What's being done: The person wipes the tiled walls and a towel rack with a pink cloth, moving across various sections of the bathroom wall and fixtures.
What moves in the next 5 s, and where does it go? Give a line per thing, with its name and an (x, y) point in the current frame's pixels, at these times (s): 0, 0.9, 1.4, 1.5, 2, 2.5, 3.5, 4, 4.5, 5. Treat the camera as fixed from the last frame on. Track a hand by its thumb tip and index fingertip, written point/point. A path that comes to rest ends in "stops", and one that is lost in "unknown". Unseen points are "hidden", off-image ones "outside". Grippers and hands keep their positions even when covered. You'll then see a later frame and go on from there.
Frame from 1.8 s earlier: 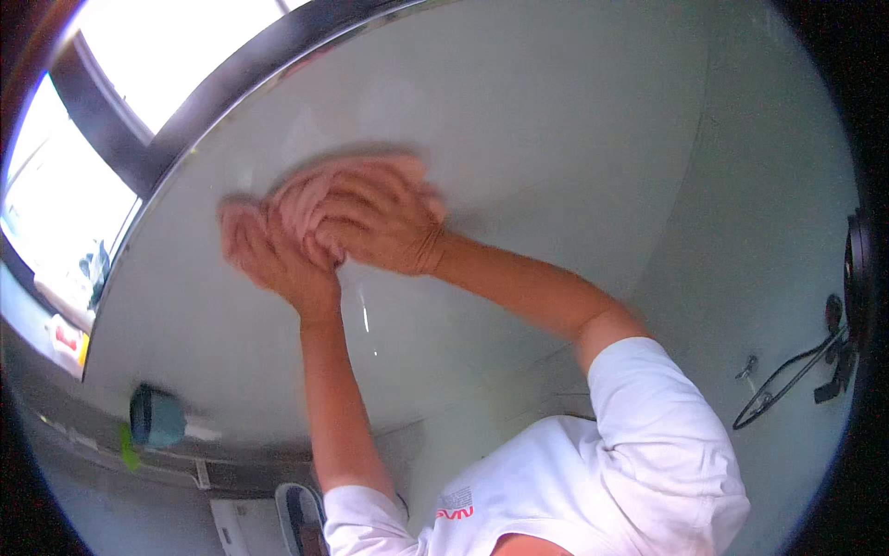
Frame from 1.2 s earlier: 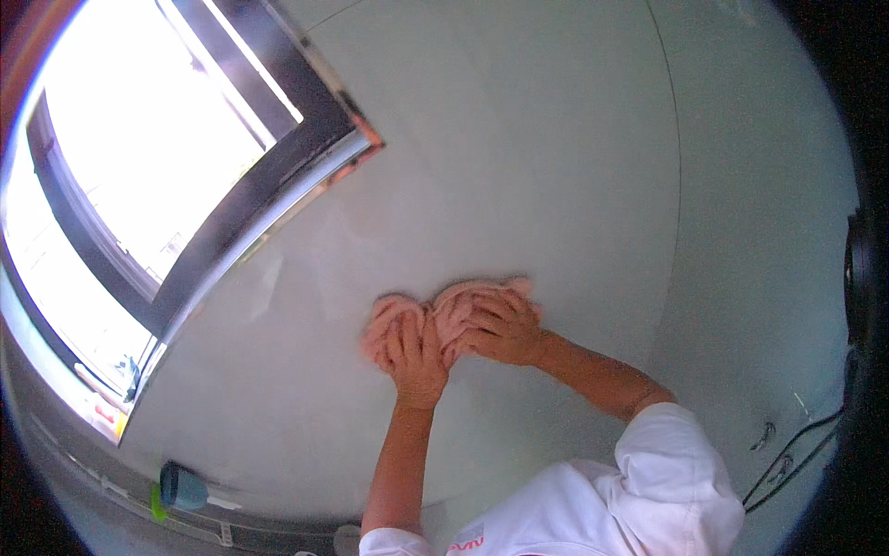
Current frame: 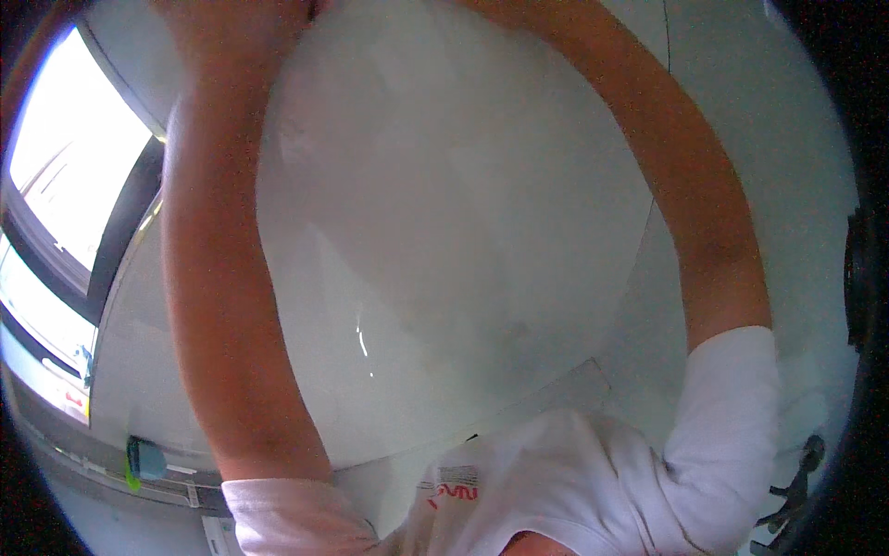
pink cloth: (320, 6) (488, 204) (547, 125) (558, 52) outside (625, 62) (620, 53) hidden hidden hidden
right hand: outside (507, 238)/(509, 210) (546, 165)/(554, 131) (567, 90)/(576, 51) unknown

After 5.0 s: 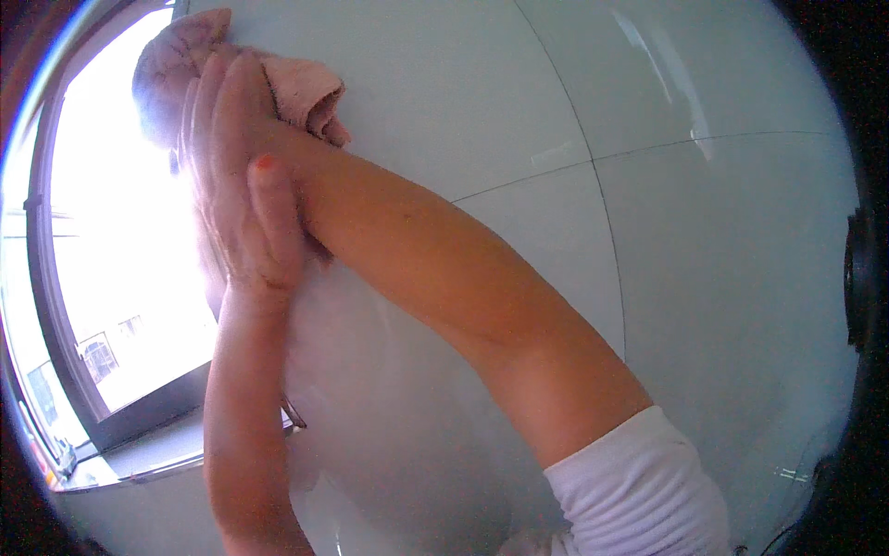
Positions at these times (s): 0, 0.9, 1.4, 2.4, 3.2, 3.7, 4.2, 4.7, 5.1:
pink cloth: (243, 86) (572, 91) (491, 229) (458, 423) (594, 302) (605, 377) (561, 485) outside outside
left hand: (288, 119)/(247, 61) (356, 108)/(334, 54) (434, 129)/(418, 82) (497, 469)/(486, 434) (589, 322)/(601, 290) (599, 394)/(604, 372) (549, 512)/(553, 497) outside outside
right hand: (217, 84)/(222, 49) (557, 84)/(546, 63) (420, 166)/(397, 129) (461, 467)/(448, 439) (603, 331)/(605, 310) (563, 438)/(583, 408) (530, 535)/(548, 508) outside outside

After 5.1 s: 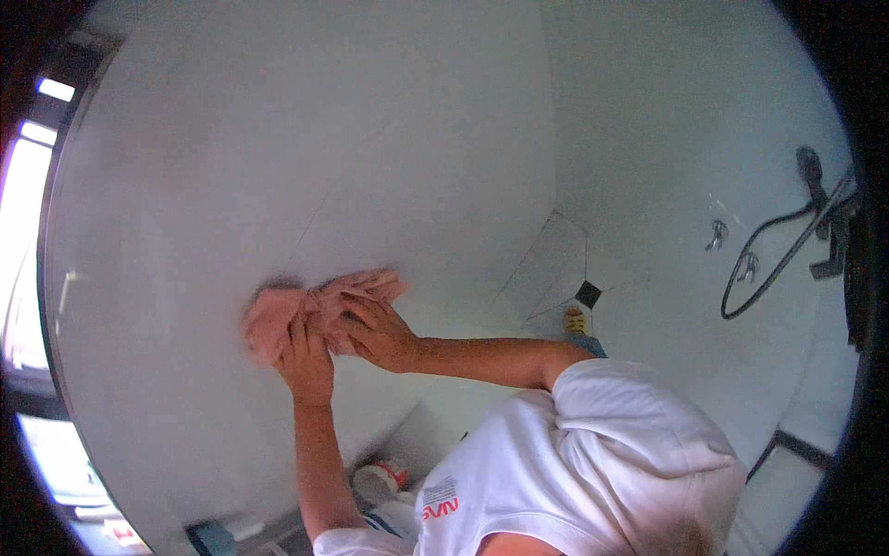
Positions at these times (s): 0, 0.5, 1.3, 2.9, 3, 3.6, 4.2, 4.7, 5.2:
pink cloth: (320, 309) (458, 134) (533, 145) (402, 307) (392, 347) (218, 445) (276, 421) (357, 344) (334, 397)
left hand: (318, 333)/(314, 311) (473, 161)/(487, 134) (536, 162)/(541, 153) (407, 335)/(412, 321) (397, 337)/(401, 323) (230, 442)/(211, 451) (282, 440)/(271, 426) (360, 354)/(357, 361) (335, 404)/(331, 397)
right hand: (350, 341)/(337, 318) (462, 162)/(470, 137) (541, 157)/(532, 149) (398, 331)/(395, 322) (390, 332)/(387, 322) (235, 447)/(219, 454) (286, 420)/(274, 437) (374, 344)/(360, 363) (341, 400)/(335, 415)

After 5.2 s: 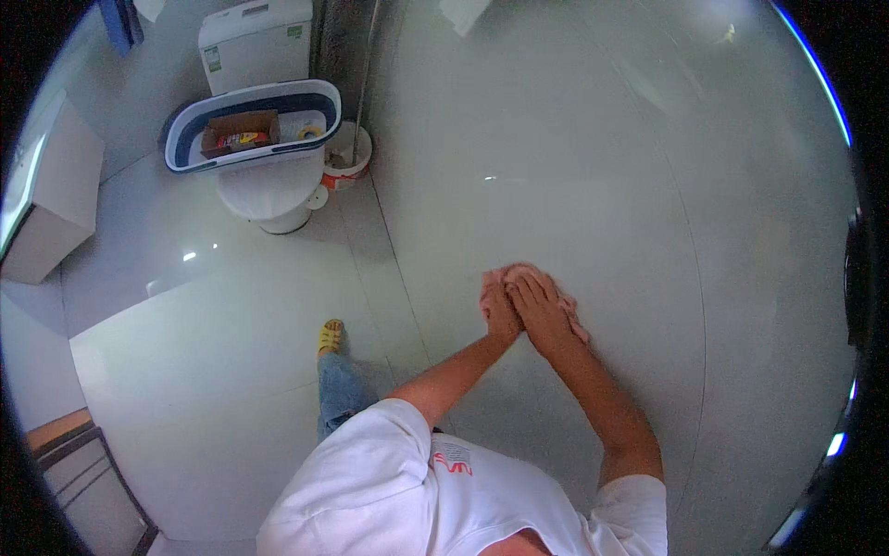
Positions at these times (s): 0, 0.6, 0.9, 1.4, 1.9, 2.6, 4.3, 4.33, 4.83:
pink cloth: (528, 295) (454, 142) (452, 193) (480, 299) (511, 367) (464, 309) outside stops
left hand: (516, 282)/(519, 271) (434, 135)/(447, 132) (446, 184)/(449, 181) (463, 285)/(469, 278) (486, 353)/(505, 354) (479, 274)/(483, 266) (231, 34)/(231, 21) stops
right hand: (524, 308)/(512, 282) (440, 153)/(431, 135) (443, 200)/(437, 184) (472, 306)/(461, 287) (500, 376)/(493, 359) (484, 288)/(481, 270) (299, 2)/outside (299, 7)/outside (300, 1)/outside

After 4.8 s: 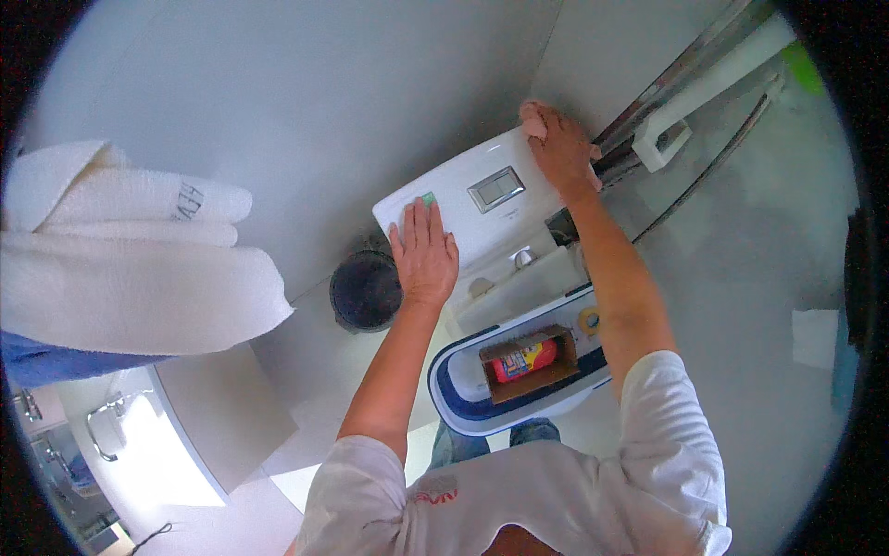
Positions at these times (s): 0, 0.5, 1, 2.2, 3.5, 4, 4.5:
pink cloth: (549, 136) (443, 175) (445, 232) (494, 254) hidden hidden hidden
left hand: (447, 238)/(430, 204) (450, 236)/(423, 203) (419, 206)/(395, 178) (471, 214)/(459, 181) unknown
right hand: (527, 136)/(532, 109) (431, 179)/(425, 159) (404, 255)/(399, 216) (497, 239)/(491, 235) unknown

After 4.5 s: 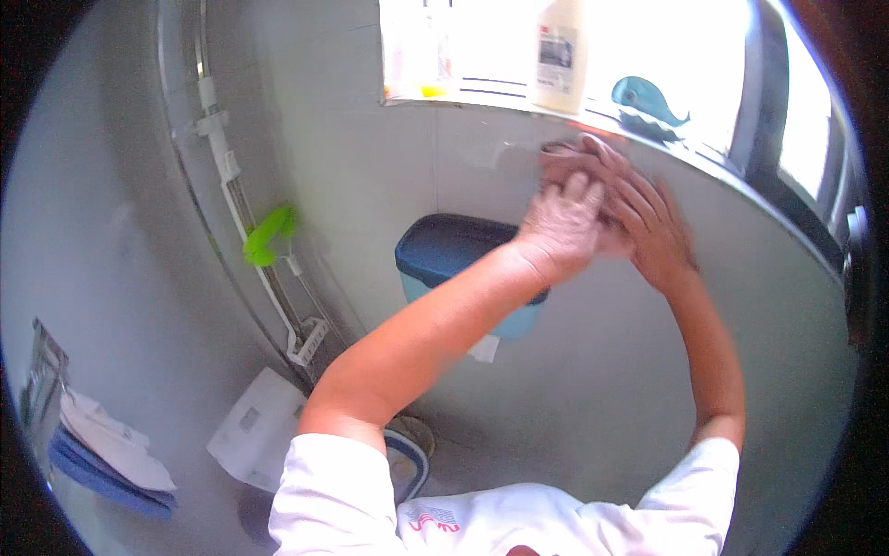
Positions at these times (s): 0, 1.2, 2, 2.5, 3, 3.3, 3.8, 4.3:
pink cloth: (590, 181) (371, 139) (297, 49) (294, 117) (296, 162) (347, 236) (356, 293) (159, 136)
left hand: (598, 225)/(592, 179) (318, 174)/(292, 137) (207, 149)/(181, 137) (198, 153)/(180, 135) (201, 157)/(180, 138) (205, 160)/(185, 139) (209, 159)/(190, 139) (98, 246)/(87, 225)
right hand: (620, 231)/(607, 199) (397, 159)/(368, 135) (291, 54)/(289, 41) (271, 72)/(250, 66) (300, 171)/(287, 162) (350, 257)/(342, 245) (367, 302)/(355, 284) (158, 124)/(144, 112)

